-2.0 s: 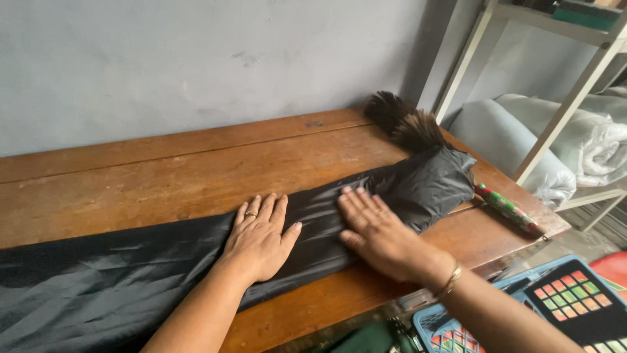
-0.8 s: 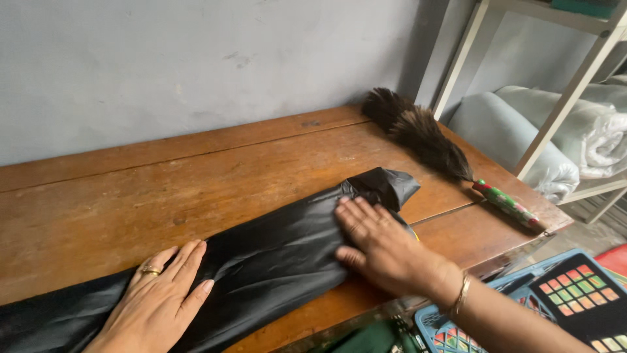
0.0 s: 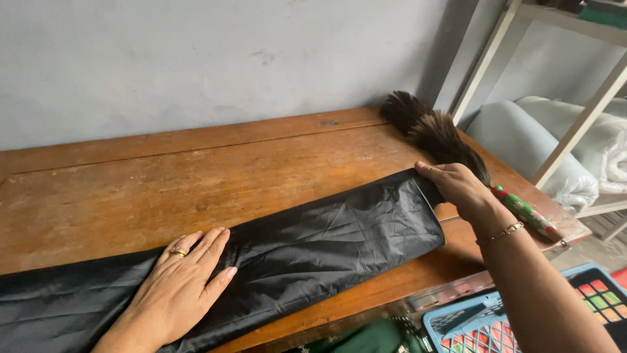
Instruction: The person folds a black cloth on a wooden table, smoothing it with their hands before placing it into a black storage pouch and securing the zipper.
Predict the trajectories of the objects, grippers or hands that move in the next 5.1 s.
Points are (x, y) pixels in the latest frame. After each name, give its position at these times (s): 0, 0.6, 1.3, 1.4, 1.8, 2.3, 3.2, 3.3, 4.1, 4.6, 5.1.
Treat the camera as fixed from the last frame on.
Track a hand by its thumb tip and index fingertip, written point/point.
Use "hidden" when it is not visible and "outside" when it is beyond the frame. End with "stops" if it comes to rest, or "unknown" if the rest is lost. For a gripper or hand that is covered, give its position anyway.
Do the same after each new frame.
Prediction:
black cloth with yellow trim: (196, 289) (197, 287) (177, 295) (176, 297) (179, 291) (182, 288) (178, 298) (175, 297) (153, 303) (233, 278) (241, 273)
left hand: (233, 276)/(227, 236) (235, 274)/(232, 236) (221, 256)/(222, 240) (223, 255)/(221, 241) (212, 236)/(208, 239) (214, 231)/(215, 238) (228, 240)/(214, 238) (228, 240)/(215, 236) (229, 242)/(217, 238) (31, 304)/(40, 273) (101, 252)/(102, 265)
right hand: (416, 170)/(424, 189) (321, 259)/(308, 220) (350, 222)/(356, 210) (348, 218)/(349, 211) (337, 204)/(346, 204) (345, 176)/(360, 170) (341, 232)/(357, 175) (261, 296)/(265, 232) (254, 296)/(263, 238) (269, 295)/(276, 235) (274, 289)/(278, 232)

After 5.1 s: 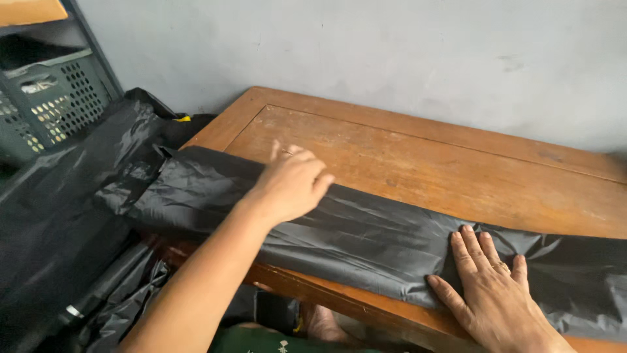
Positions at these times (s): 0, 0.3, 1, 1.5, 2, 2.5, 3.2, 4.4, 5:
black cloth with yellow trim: (407, 255) (407, 256) (425, 272) (429, 272) (432, 271) (434, 274) (430, 271) (426, 274) (421, 269)
left hand: (336, 182)/(324, 191) (340, 208)/(327, 190) (318, 206)/(301, 207) (278, 206)/(281, 205) (179, 184)/(207, 178) (209, 214)/(220, 201) (217, 185)/(217, 171) (405, 253)/(387, 218) (250, 153)/(221, 130)
right hand: (435, 286)/(457, 239) (435, 287)/(460, 238) (411, 268)/(407, 222) (411, 268)/(407, 222) (410, 268)/(406, 224) (410, 268)/(407, 225) (410, 269)/(407, 225) (408, 268)/(412, 226) (407, 266)/(414, 225)

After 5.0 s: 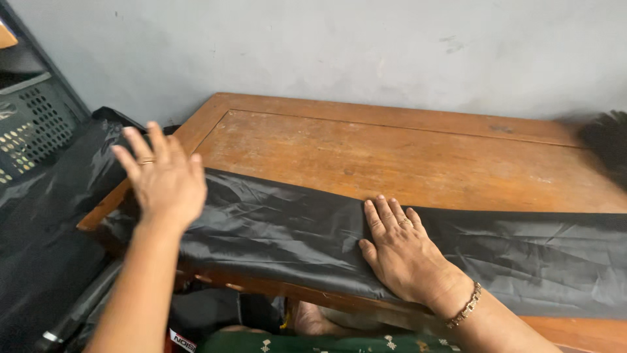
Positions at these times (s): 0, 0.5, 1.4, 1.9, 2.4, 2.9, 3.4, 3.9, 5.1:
black cloth with yellow trim: (377, 250) (364, 249) (346, 238) (343, 238) (344, 240) (348, 234) (328, 234) (306, 240) (291, 239)
left hand: (200, 159)/(170, 140) (353, 239)/(345, 206) (470, 267)/(458, 234) (482, 272)/(466, 241) (481, 277)/(470, 240) (498, 317)/(491, 246) (425, 327)/(430, 304) (373, 170)/(333, 149) (327, 214)/(333, 205)
right hand: (364, 249)/(368, 209) (371, 265)/(390, 215) (623, 278)/outside outside (564, 256)/(584, 243) (478, 269)/(505, 219) (471, 287)/(443, 229) (420, 294)/(389, 252) (445, 295)/(430, 232)

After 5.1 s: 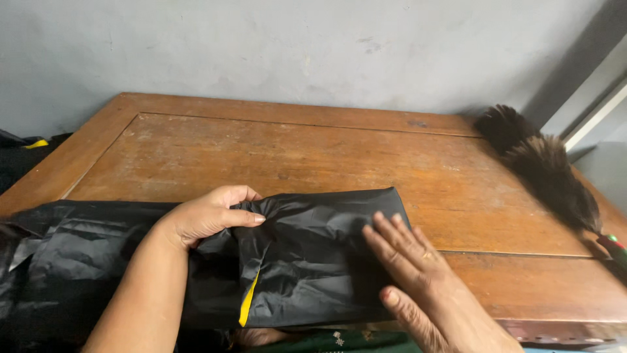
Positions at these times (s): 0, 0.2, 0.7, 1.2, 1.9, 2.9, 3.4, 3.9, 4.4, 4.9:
black cloth with yellow trim: (220, 263) (221, 262) (222, 262) (223, 263) (242, 258) (260, 247) (255, 251) (258, 247) (257, 250) (259, 243)
left hand: (262, 226)/(268, 215) (264, 230)/(270, 219) (249, 229)/(246, 227) (374, 257)/(335, 205) (301, 236)/(279, 203) (422, 255)/(392, 207) (311, 235)/(289, 207) (277, 232)/(278, 209) (277, 323)/(259, 295) (267, 314)/(254, 302)
right hand: (386, 302)/(367, 237) (337, 242)/(343, 181) (306, 276)/(317, 213) (320, 282)/(307, 226) (373, 234)/(386, 192) (365, 288)/(378, 218) (356, 291)/(385, 217) (283, 294)/(283, 233) (276, 289)/(279, 239) (276, 286)/(274, 242)

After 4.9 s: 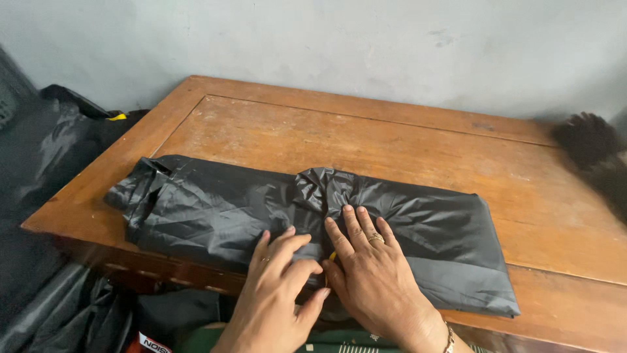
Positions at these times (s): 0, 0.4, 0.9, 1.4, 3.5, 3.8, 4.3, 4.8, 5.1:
black cloth with yellow trim: (315, 226) (316, 227) (302, 225) (319, 221) (401, 247) (409, 252) (412, 250) (412, 252) (417, 255)
left hand: (321, 292)/(309, 279) (218, 260)/(184, 265) (218, 221)/(187, 206) (270, 215)/(254, 192) (436, 232)/(402, 182) (424, 211)/(408, 174) (450, 248)/(433, 183) (439, 271)/(440, 199) (465, 275)/(440, 206)
right hand: (329, 268)/(330, 226) (324, 271)/(330, 227) (315, 282)/(309, 224) (290, 319)/(291, 243) outside/(335, 328) (407, 322)/(389, 292) (438, 343)/(432, 278) (415, 265)/(445, 213) (451, 267)/(456, 226)

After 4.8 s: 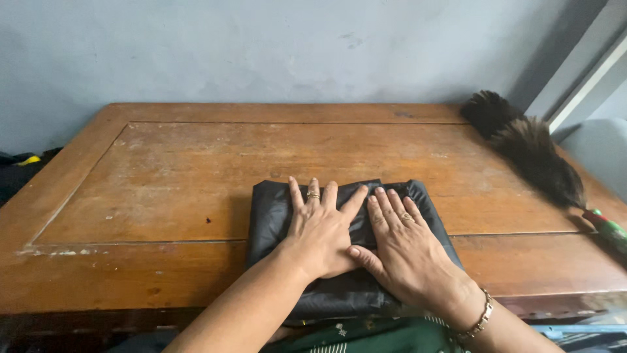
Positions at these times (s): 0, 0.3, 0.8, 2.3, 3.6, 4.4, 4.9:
black cloth with yellow trim: (350, 247) (354, 249) (360, 248) (377, 268) (388, 267) stops
left hand: (375, 259)/(367, 192) (395, 259)/(369, 199) (398, 252)/(363, 200) (395, 264)/(400, 266) (348, 311)/(367, 275) (357, 302)/(374, 286) (356, 294)/(371, 287)
right hand: (354, 259)/(373, 205) (383, 254)/(384, 215) (322, 343)/(327, 285) (435, 321)/(404, 303) (436, 327)/(411, 311) (453, 297)/(435, 266) (445, 314)/(425, 304)

